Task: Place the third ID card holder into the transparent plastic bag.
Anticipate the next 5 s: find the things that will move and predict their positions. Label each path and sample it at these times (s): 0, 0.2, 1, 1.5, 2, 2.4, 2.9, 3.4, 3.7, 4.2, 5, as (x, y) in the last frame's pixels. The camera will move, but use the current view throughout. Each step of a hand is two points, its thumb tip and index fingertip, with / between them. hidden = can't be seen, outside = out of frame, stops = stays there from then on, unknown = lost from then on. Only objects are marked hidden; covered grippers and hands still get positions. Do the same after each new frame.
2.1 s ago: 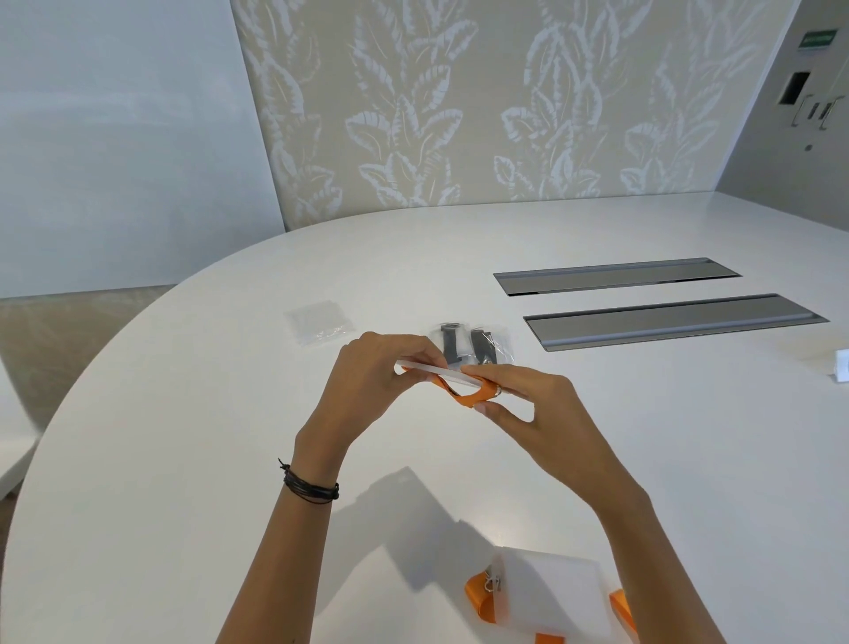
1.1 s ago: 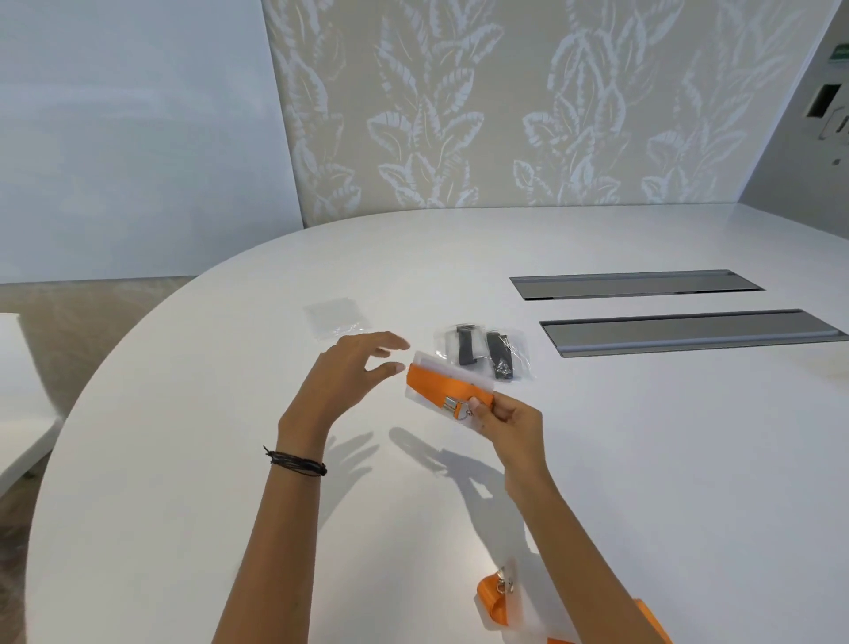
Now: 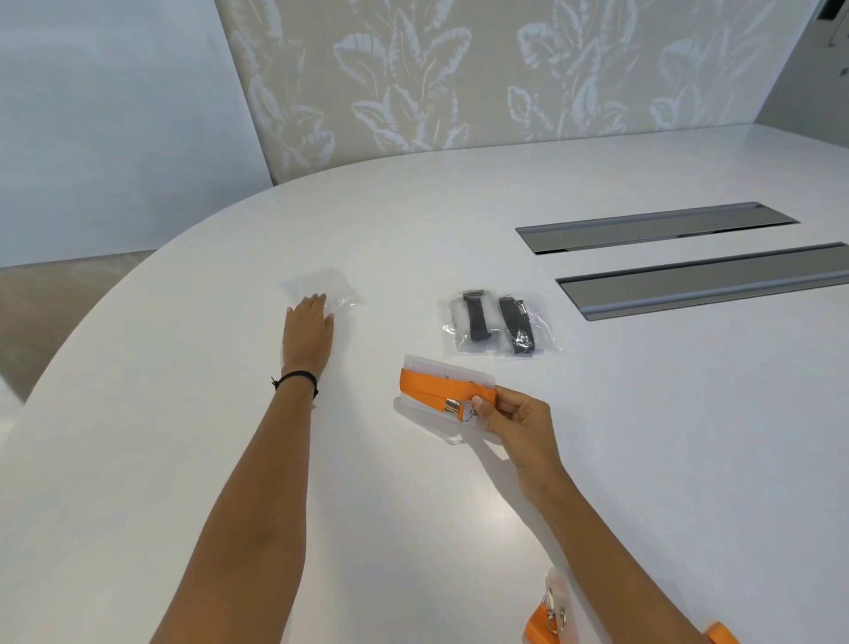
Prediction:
ID card holder wrapped in orange lanyard: (447, 388) (448, 387) (449, 387) (451, 386) (486, 372) (538, 350) (543, 357) (535, 365) (541, 360) (567, 355) (560, 372)
transparent plastic bag: (321, 291) (321, 290) (320, 295) (320, 307) (328, 338) (352, 376) (371, 396) (402, 417) (460, 428) (547, 400) (570, 416)
left hand: (325, 314)/(320, 294) (321, 313)/(323, 327) (298, 302)/(308, 302) (300, 303)/(309, 302) (316, 339)/(319, 325) (332, 347)/(329, 358) (335, 376)/(364, 369) (362, 381)/(384, 374) (412, 363)/(434, 359) (474, 362)/(492, 352) (495, 377)/(517, 349)
right hand: (471, 399)/(467, 389) (473, 398)/(468, 386) (474, 398)/(470, 387) (477, 397)/(471, 390) (512, 387)/(504, 383) (568, 369)/(564, 351) (575, 372)/(576, 359) (572, 379)/(583, 353) (589, 375)/(583, 345) (618, 365)/(617, 337) (617, 375)/(609, 347)

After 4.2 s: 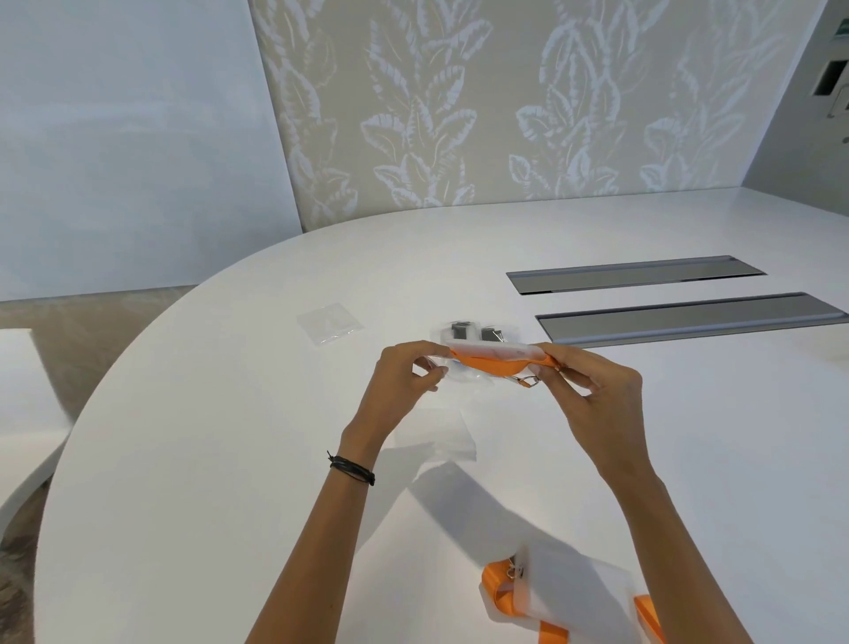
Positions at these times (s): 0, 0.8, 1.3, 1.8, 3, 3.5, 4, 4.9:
ID card holder wrapped in orange lanyard: (500, 357) (492, 368) (494, 372) (496, 382) (484, 403) (482, 395) (488, 407) (487, 405)
transparent plastic bag: (458, 369) (460, 371) (468, 375) (483, 383) (482, 399) (482, 394) (485, 404) (489, 400)
left hand: (442, 369)/(455, 360) (453, 377)/(470, 355) (461, 381)/(477, 356) (478, 394)/(497, 367) (494, 396)/(504, 369) (485, 385)/(498, 366) (493, 391)/(506, 378) (477, 414)/(469, 396)
right hand: (538, 366)/(534, 343) (533, 370)/(527, 350) (527, 375)/(522, 356) (515, 384)/(513, 365) (503, 398)/(494, 393) (511, 381)/(506, 355) (486, 417)/(492, 382) (510, 398)/(508, 382)

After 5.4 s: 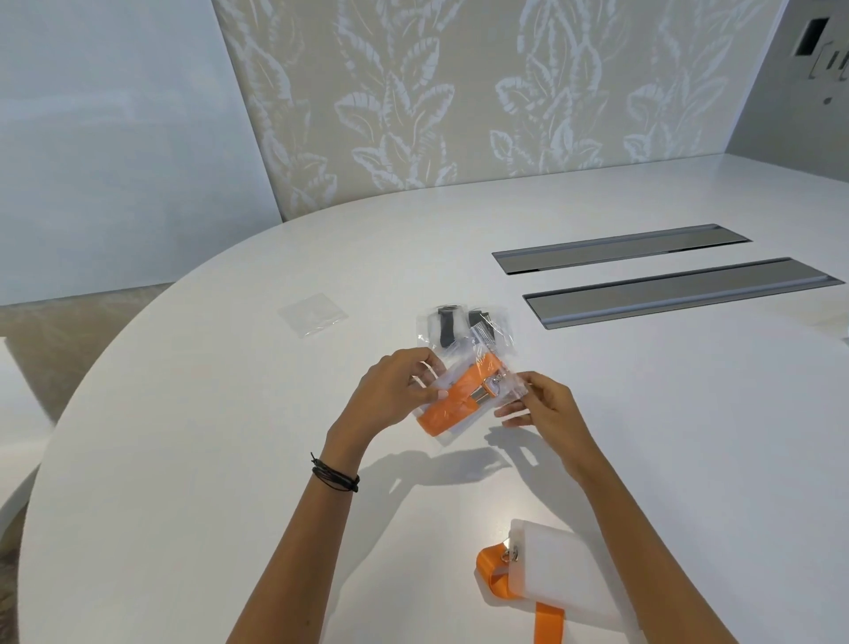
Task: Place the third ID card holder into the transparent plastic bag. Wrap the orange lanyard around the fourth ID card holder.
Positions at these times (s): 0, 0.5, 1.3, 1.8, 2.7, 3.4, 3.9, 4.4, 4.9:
ID card holder wrapped in orange lanyard: (463, 393) (413, 338) (428, 330) (425, 334) (417, 329) stops
transparent plastic bag: (467, 388) (412, 337) (427, 330) (425, 334) (411, 330) stops
V.Kohli ID card holder with orange lanyard: (566, 572) (566, 572) (566, 572) (566, 572) (566, 572) (558, 530) (507, 408) (495, 344) (523, 343)
left hand: (448, 393)/(441, 380) (407, 351)/(401, 345) (417, 338)/(400, 331) (405, 343)/(401, 325) (506, 479)/(515, 474) (548, 533)/(550, 490) (497, 410)/(493, 390) (489, 354)/(475, 345) (476, 341)/(475, 339)
right hand: (518, 379)/(501, 386) (507, 409)/(493, 413) (508, 412)/(492, 412) (507, 413)/(490, 412) (517, 421)/(497, 417) (529, 404)/(511, 406) (546, 353)/(523, 363) (537, 339)/(536, 325) (558, 326)/(556, 318)

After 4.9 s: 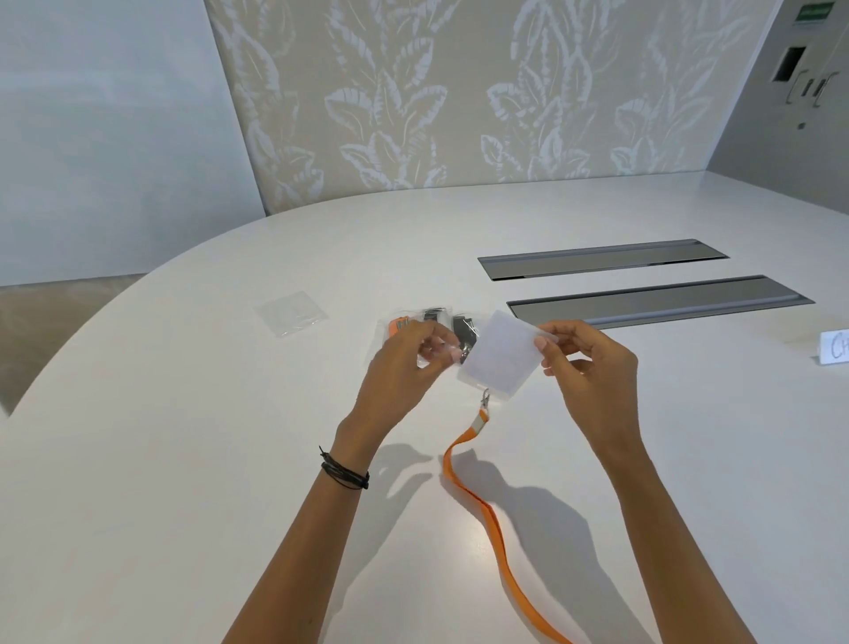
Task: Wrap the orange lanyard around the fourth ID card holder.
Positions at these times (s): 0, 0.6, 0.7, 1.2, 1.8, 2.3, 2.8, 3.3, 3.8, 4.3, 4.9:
V.Kohli ID card holder with orange lanyard: (504, 355) (471, 379) (472, 401) (464, 416) (449, 405) (445, 414) (453, 391) (457, 359) (460, 349) (443, 341) (401, 315)
left hand: (457, 350)/(456, 347) (456, 339)/(476, 355) (465, 359)/(477, 360) (480, 380)/(485, 384) (463, 376)/(464, 364) (454, 388)/(473, 386) (455, 369)/(472, 358) (447, 341)/(456, 316) (457, 336)/(449, 305) (448, 337)/(430, 299) (401, 307)/(376, 273)
right hand: (540, 338)/(539, 330) (499, 376)/(491, 371) (517, 354)/(502, 364) (526, 364)/(503, 374) (503, 391)/(492, 407) (516, 398)/(517, 391) (503, 382)/(497, 370) (488, 382)/(480, 361) (486, 400)/(473, 365) (478, 416)/(455, 379) (435, 439)/(426, 418)

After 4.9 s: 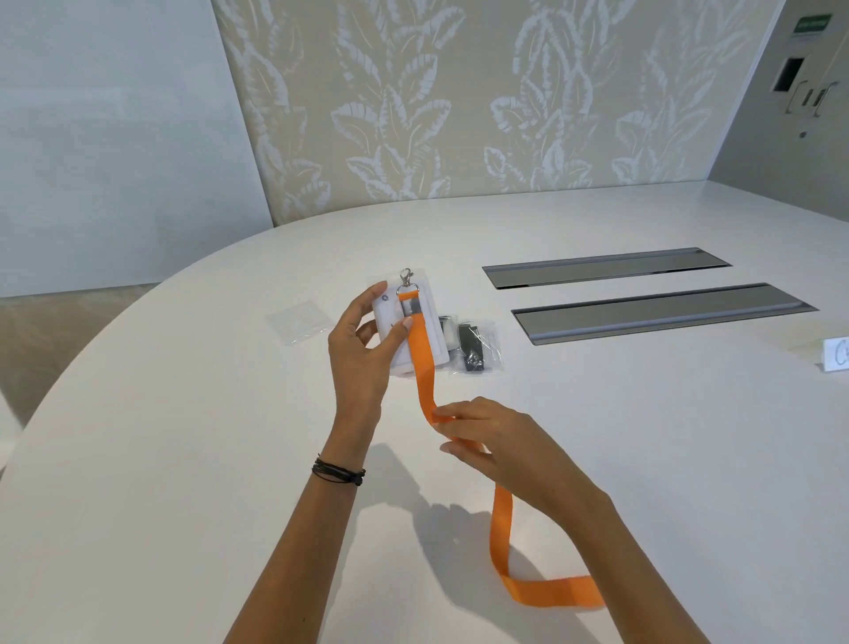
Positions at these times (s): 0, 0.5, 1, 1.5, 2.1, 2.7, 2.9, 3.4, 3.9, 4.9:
V.Kohli ID card holder with orange lanyard: (411, 323) (424, 313) (466, 336) (490, 373) (491, 386) (482, 372) (480, 369) (477, 368) (465, 364) (445, 344)
left hand: (411, 315)/(388, 282) (426, 309)/(399, 290) (464, 336)/(433, 281) (480, 380)/(479, 358) (485, 389)/(491, 372) (477, 383)/(477, 374) (476, 376)/(474, 367) (467, 375)/(466, 367) (464, 368)/(459, 348) (443, 330)/(440, 320)
right hand: (444, 443)/(435, 423) (466, 387)/(451, 371) (494, 365)/(443, 375) (514, 355)/(468, 358) (553, 339)/(489, 352) (576, 330)/(505, 339) (576, 329)/(505, 340) (581, 330)/(520, 335) (585, 329)/(523, 338) (478, 391)/(460, 384)

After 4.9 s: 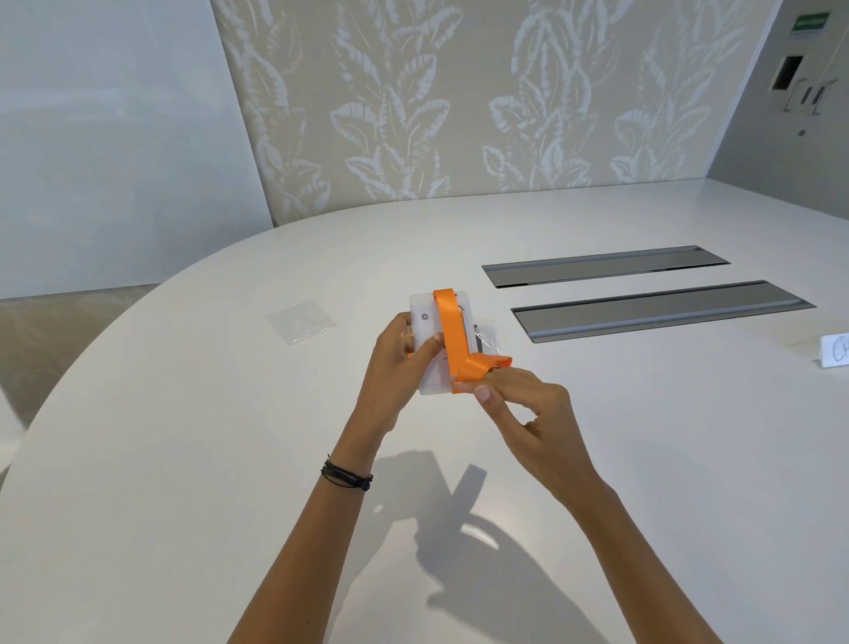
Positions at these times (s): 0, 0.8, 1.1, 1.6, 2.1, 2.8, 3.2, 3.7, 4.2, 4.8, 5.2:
V.Kohli ID card holder with orange lanyard: (444, 341) (426, 346) (423, 346) (422, 343) (411, 332) (400, 317) (422, 312) (454, 346) (473, 355) (483, 371) (479, 376)
left hand: (443, 328)/(439, 317) (415, 324)/(397, 282) (403, 332)/(415, 305) (417, 314)/(413, 300) (429, 328)/(400, 292) (416, 316)/(381, 275) (442, 324)/(369, 264) (476, 367)/(476, 340) (477, 364)/(480, 329) (481, 382)/(479, 372) (477, 385)/(489, 364)
right hand: (477, 387)/(459, 381) (456, 399)/(444, 398) (455, 402)/(441, 407) (446, 416)/(437, 408) (442, 419)/(434, 413) (449, 407)/(439, 417) (487, 361)/(443, 370) (523, 347)/(473, 359) (543, 340)/(487, 348) (565, 330)/(507, 337) (510, 362)/(508, 338)

